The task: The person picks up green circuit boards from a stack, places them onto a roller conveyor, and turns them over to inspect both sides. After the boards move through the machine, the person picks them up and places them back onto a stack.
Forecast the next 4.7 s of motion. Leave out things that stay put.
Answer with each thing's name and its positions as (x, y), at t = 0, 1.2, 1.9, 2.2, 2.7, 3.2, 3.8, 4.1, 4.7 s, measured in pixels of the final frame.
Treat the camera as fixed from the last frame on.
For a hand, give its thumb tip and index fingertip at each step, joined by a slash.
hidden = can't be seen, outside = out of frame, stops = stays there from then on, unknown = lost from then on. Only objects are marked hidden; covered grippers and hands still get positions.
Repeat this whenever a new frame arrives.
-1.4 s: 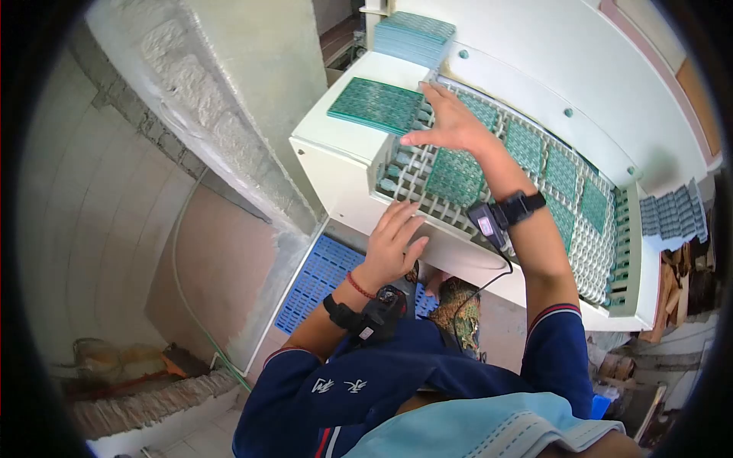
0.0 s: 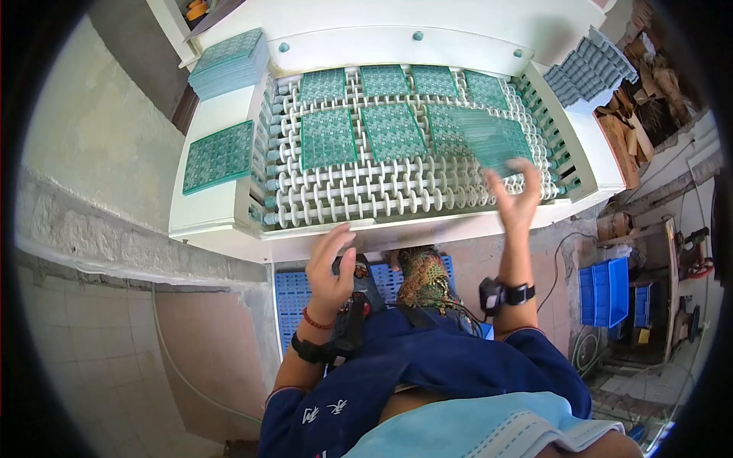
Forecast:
small stack of green circuit boards: (219, 156) (219, 156) (217, 161) (261, 183) (330, 223) (344, 219) (339, 232) (340, 232) (348, 216)
green circuit board: (497, 141) (479, 104) stops
green circuit board: hidden (329, 200) (324, 87) stops
green circuit board: hidden hidden hidden hidden (351, 207) (389, 85) stops
green circuit board: hidden hidden hidden hidden hidden hidden (490, 128) (511, 131) (504, 104)
left hand: (351, 251)/(350, 235) (306, 230)/(286, 220) (296, 265)/(279, 252) (269, 234)/(264, 204) (310, 230)/(315, 208) (327, 229)/(329, 209) (308, 246)/(322, 223) (307, 248)/(321, 222) (323, 228)/(329, 210)
right hand: (487, 174)/(511, 166) (411, 148)/(412, 124) (242, 189)/(234, 130) (286, 221)/(286, 147) (388, 201)/(391, 205) (387, 215)/(390, 212) (513, 134)/(512, 139) (527, 141)/(532, 139) (438, 176)/(438, 171)

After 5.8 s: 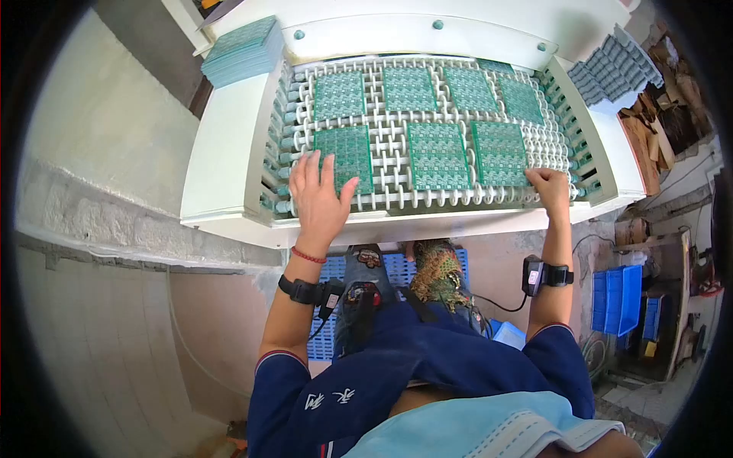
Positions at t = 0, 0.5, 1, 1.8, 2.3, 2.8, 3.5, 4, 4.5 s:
small stack of green circuit boards: (344, 158) (338, 109) (338, 109) (338, 109) (338, 109) (338, 109) (338, 109) hidden hidden
green circuit board: (500, 153) (523, 139) (523, 139) (523, 139) (523, 139) (523, 139) hidden hidden hidden
green circuit board: hidden (555, 156) (547, 143) (537, 121) (537, 121) (537, 121) hidden hidden hidden
green circuit board: hidden hidden hidden (367, 191) (337, 190) (338, 178) (323, 96) stops
small stack of green circuit boards: hidden hidden hidden hidden hidden hidden (237, 41) (236, 50) (224, 58)
left hand: (353, 180)/(331, 158) (346, 181)/(328, 164) (355, 196)/(347, 180) (346, 209)/(348, 188) (325, 212)/(300, 193) (349, 214)/(330, 188) (245, 187)/(213, 162) (241, 187)/(211, 164) (238, 187)/(211, 166)
right hand: (528, 171)/(531, 176) (577, 175)/(578, 177) (571, 159)/(574, 162) (489, 140)/(500, 125) (454, 129)/(462, 103) (403, 121)/(408, 84) (262, 24)/(293, 40) (251, 38)/(276, 53) (235, 70)/(253, 23)

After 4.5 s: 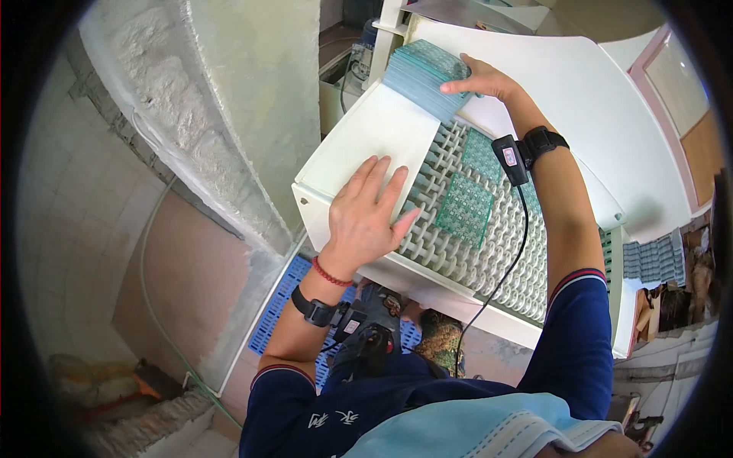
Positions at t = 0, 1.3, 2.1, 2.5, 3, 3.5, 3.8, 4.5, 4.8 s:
small stack of green circuit boards: (431, 64) (475, 249) (478, 258) (484, 259) (477, 266) (479, 268) (479, 269) (461, 316) (479, 295)
green circuit board: hidden hidden hidden hidden hidden hidden hidden (522, 233) (557, 240)
left hand: (409, 209)/(403, 171) (471, 256)/(473, 230) (466, 261)/(468, 240) (471, 262)/(472, 243) (466, 265)/(470, 248) (464, 269)/(466, 248) (469, 269)/(470, 250) (438, 311)/(457, 295) (465, 295)/(470, 277)
right hand: (443, 89)/(466, 56) (490, 273)/(503, 246) (512, 261)/(506, 265) (508, 271)/(502, 272) (573, 234)/(571, 238) (584, 245)/(582, 249) (506, 269)/(503, 275) (530, 226)/(526, 233) (537, 260)/(530, 269)

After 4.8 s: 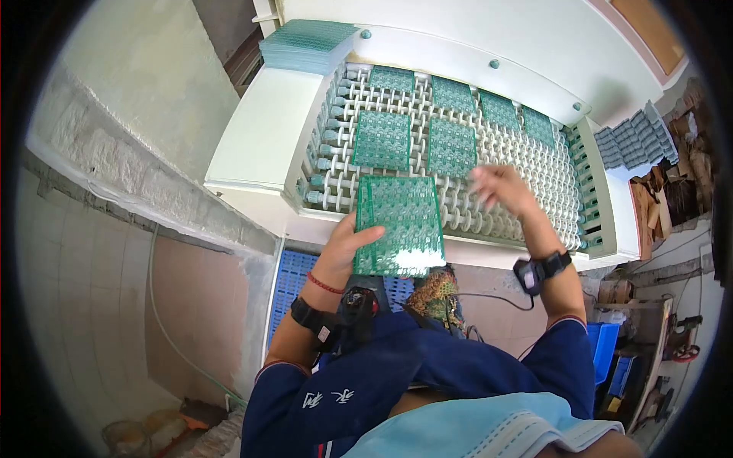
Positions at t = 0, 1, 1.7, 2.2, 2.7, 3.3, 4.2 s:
small stack of green circuit boards: (399, 224) (461, 230) (362, 245) (387, 217) (398, 224) (479, 225) (429, 228)
green circuit board: hidden hidden (422, 182) (394, 146) stops
green circuit board: hidden hidden hidden hidden (505, 182) (537, 168) (537, 168)
green circuit board: hidden hidden hidden hidden hidden (474, 208) (570, 172)
left hand: (382, 229)/(390, 209) (385, 231)/(393, 212) (320, 255)/(337, 230) (353, 230)/(359, 213) (341, 231)/(352, 220) (395, 223)/(405, 213) (382, 234)/(391, 221)
right hand: (473, 171)/(474, 184) (540, 180)/(537, 183) (449, 190)/(446, 196) (416, 226)/(417, 231) (524, 193)/(522, 199) (496, 217)/(491, 223) (445, 245)/(443, 250)

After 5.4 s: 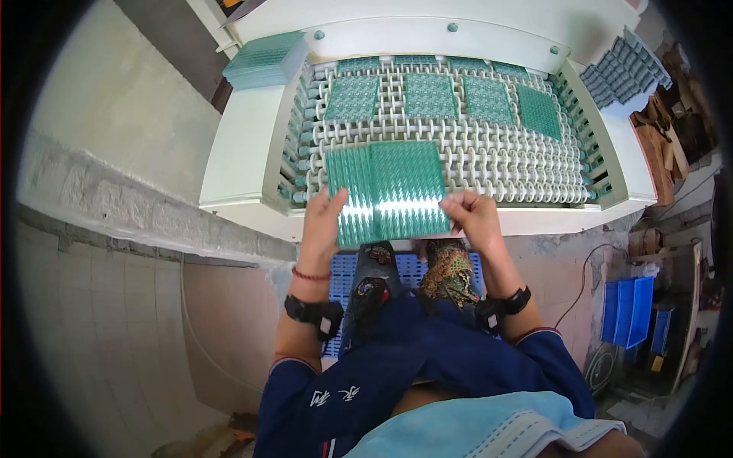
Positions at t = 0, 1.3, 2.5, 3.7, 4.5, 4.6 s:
small stack of green circuit boards: (352, 195) (356, 75) stops
green circuit board: (409, 189) (440, 146) (415, 68) stops
green circuit board: hidden (517, 151) (493, 105) stops
left hand: (343, 191)/(348, 182) (453, 210)/(454, 167) (343, 116)/(319, 80) (280, 45)/(273, 27) (272, 86)/(256, 78) (269, 87)/(252, 80)
right hand: (441, 202)/(440, 207) (545, 162)/(541, 165) (515, 172)/(521, 167) (523, 181)/(530, 190) (526, 189)/(531, 201) (525, 187)/(529, 198)

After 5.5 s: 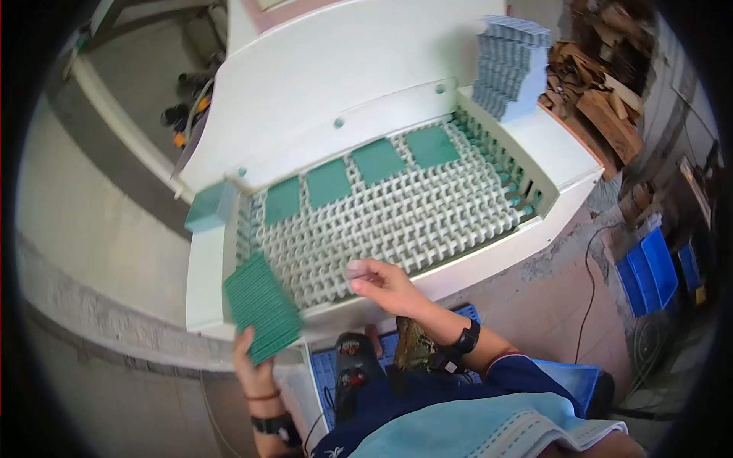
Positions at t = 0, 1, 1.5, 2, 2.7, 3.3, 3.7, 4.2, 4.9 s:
small stack of green circuit boards: (262, 307) (297, 318) (291, 349) (295, 342) (313, 317) (316, 322) (311, 332) (299, 345) (295, 335)
green circuit board: hidden hidden hidden (316, 251) (293, 235) stops
green circuit board: hidden hidden hidden hidden (385, 203) (346, 199) stops
green circuit board: hidden hidden hidden hidden hidden hidden hidden (344, 275) (273, 282)
left hand: (249, 329)/(249, 311) (287, 335)/(290, 315) (269, 364)/(281, 347) (278, 357)/(288, 341) (291, 327)/(302, 312) (297, 332)/(305, 317) (295, 341)/(302, 327) (278, 363)/(291, 342) (282, 354)/(286, 336)
right hand: (354, 286)/(350, 265) (330, 315)/(338, 315) (316, 256)/(321, 262) (357, 236)/(365, 232) (415, 195)/(421, 200) (365, 283)/(369, 282) (339, 328)/(343, 333) (383, 277)/(383, 281) (321, 327)/(327, 328)

